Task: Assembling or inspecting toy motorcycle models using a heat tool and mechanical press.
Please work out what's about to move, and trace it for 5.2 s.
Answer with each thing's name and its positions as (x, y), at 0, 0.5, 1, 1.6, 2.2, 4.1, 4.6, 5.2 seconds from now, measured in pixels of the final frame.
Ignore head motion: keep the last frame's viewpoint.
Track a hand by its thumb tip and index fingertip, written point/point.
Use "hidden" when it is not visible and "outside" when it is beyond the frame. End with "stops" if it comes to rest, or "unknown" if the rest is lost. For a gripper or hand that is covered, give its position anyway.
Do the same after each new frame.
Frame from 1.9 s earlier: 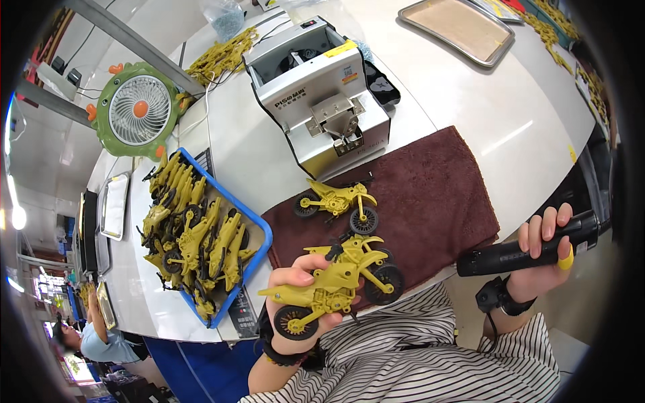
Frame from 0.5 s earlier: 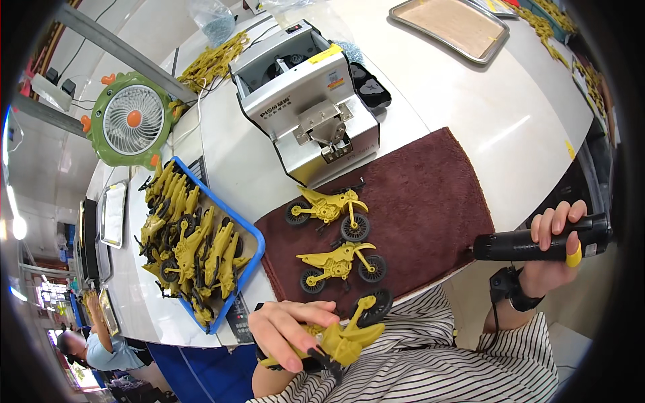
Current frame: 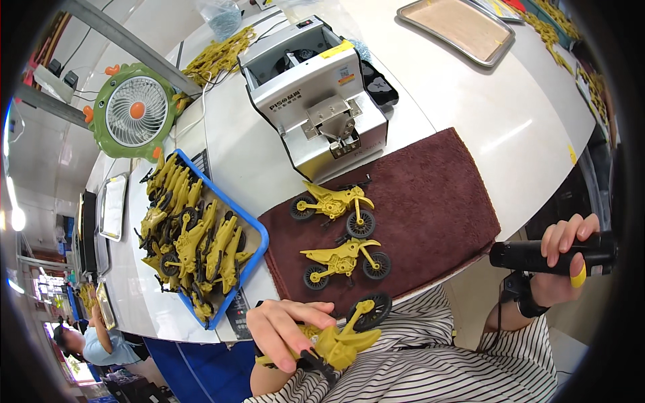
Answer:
black electric screwdriver: (552, 255) (554, 256) (563, 273) (556, 260) (573, 271) (566, 269) stops
yellow toy motorcycle: (328, 341) (195, 153) (269, 33) stops
left hand: (282, 361)/(284, 366) (159, 168)/(159, 140) (255, 34)/(254, 46) (334, 292)/(330, 250) (464, 263)/(471, 246) (455, 232)/(448, 199) (481, 239)/(474, 228) (475, 237)/(472, 227)
right hand: (577, 259)/(581, 234) (583, 265)/(586, 240) (583, 278)/(584, 253) (587, 260)/(585, 238) unknown

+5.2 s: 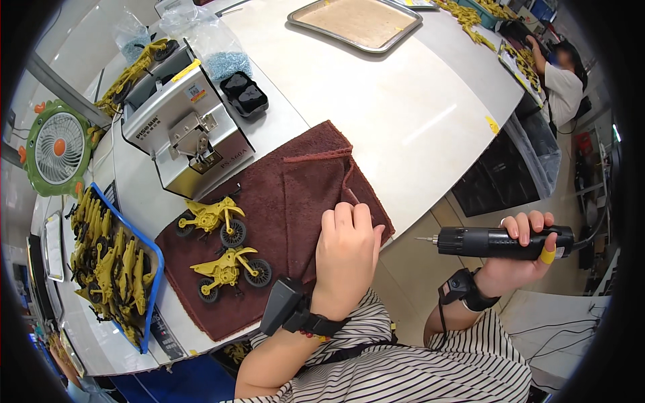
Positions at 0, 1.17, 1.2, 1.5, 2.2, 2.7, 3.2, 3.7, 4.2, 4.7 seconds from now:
black electric screwdriver: (504, 242) (508, 244) (509, 243) (500, 238) (457, 223) (461, 231) (450, 232) (447, 231) (458, 235) (475, 237)
yellow toy motorcycle: (210, 218) (210, 218) (210, 218) (210, 218) (209, 221) (202, 221) (196, 218) stops
yellow toy motorcycle: hidden hidden hidden hidden (98, 274) (98, 274) (98, 274) (100, 271) (108, 244) (288, 185)
left hand: (373, 228)/(365, 218) (391, 292)/(399, 266) (395, 306)/(407, 284) (251, 294)/(239, 274) (207, 232)/(207, 207) (221, 262)/(199, 220) (241, 287)/(224, 251) (123, 279)/(118, 270) (96, 257)/(87, 247) (270, 193)/(312, 181)
right hand: (553, 238)/(550, 221) (558, 241)/(554, 222) (558, 242)/(555, 222) (556, 232)/(551, 211) (522, 203)/(514, 180) (515, 213)/(508, 193) (511, 211)/(502, 189) (509, 209)/(501, 190) (518, 216)/(512, 194) (529, 224)/(522, 202)

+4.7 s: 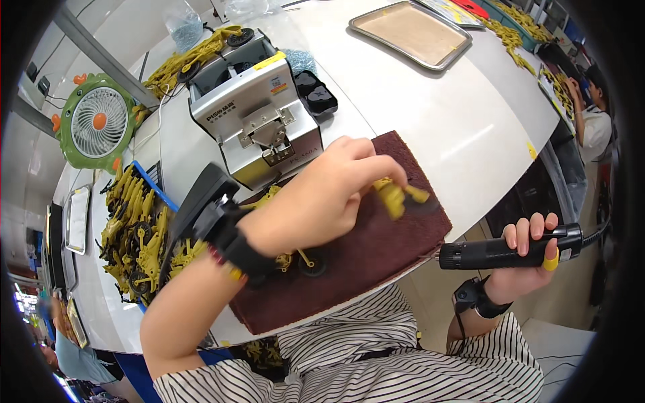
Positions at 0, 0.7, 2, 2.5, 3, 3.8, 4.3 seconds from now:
yellow toy motorcycle: (375, 189) (352, 172) (341, 178) stops
yellow toy motorcycle: hidden hidden (367, 231) (368, 220) (370, 213) (367, 221) (367, 221)
left hand: (350, 194)/(393, 187) (340, 190)/(334, 177) (386, 248)/(363, 205) (372, 228)/(353, 206) (373, 229)/(350, 217) (369, 243)/(363, 171) (306, 267)/(294, 212)

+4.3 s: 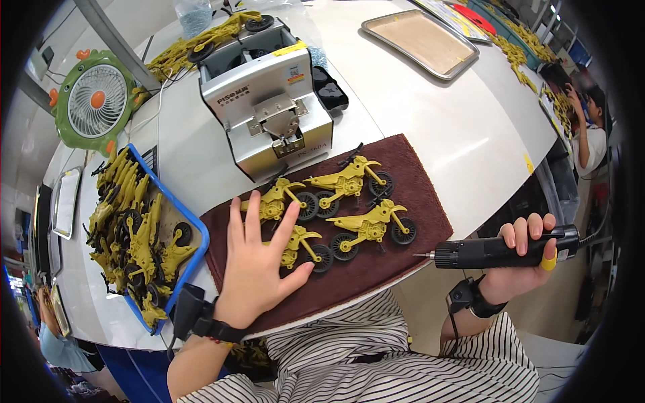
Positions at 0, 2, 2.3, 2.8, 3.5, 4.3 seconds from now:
black electric screwdriver: (507, 251) (321, 21) (293, 32) (387, 108) (393, 121) (368, 124)
left hand: (304, 266)/(296, 209) (358, 240)/(373, 199) stops
right hand: (552, 244)/(550, 224) outside outside (399, 79)/(398, 54) (429, 103)/(432, 75) (375, 119)/(392, 91)

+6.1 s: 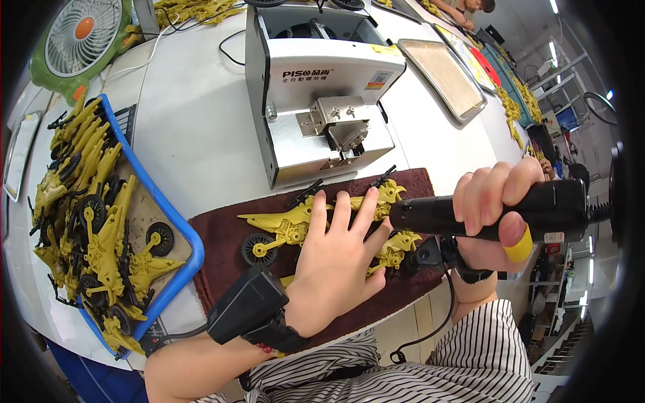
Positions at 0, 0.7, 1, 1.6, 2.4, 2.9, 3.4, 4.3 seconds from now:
black electric screwdriver: (491, 213) (482, 208) (492, 209) (550, 147) (545, 150) (500, 155) (512, 154) (546, 190)
left hand: (378, 265)/(378, 231) (376, 265)/(376, 231) (380, 265)/(381, 230) (375, 264)/(386, 219) (378, 265)/(391, 220) (378, 267)/(390, 220) (374, 265)/(385, 219) (377, 266)/(390, 220)

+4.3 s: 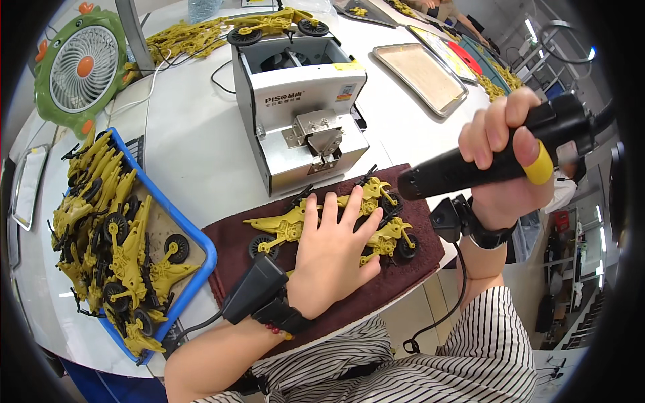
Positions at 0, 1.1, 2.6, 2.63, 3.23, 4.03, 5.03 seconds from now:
black electric screwdriver: (499, 153) (479, 170) (483, 135) (483, 148) (501, 100) (443, 79) (444, 173)
left hand: (374, 256)/(379, 213) (373, 258)/(379, 213) (416, 259)/(405, 208) (416, 259)/(406, 209) (418, 258)/(405, 200) (415, 258)/(403, 208) (420, 261)/(418, 207)
right hand: (524, 139)/(510, 118) (491, 156)/(488, 145) (457, 121)/(453, 100) (449, 150)/(452, 119) (592, 120)/(580, 91) (454, 27)/(437, 15) (406, 185)/(419, 154)

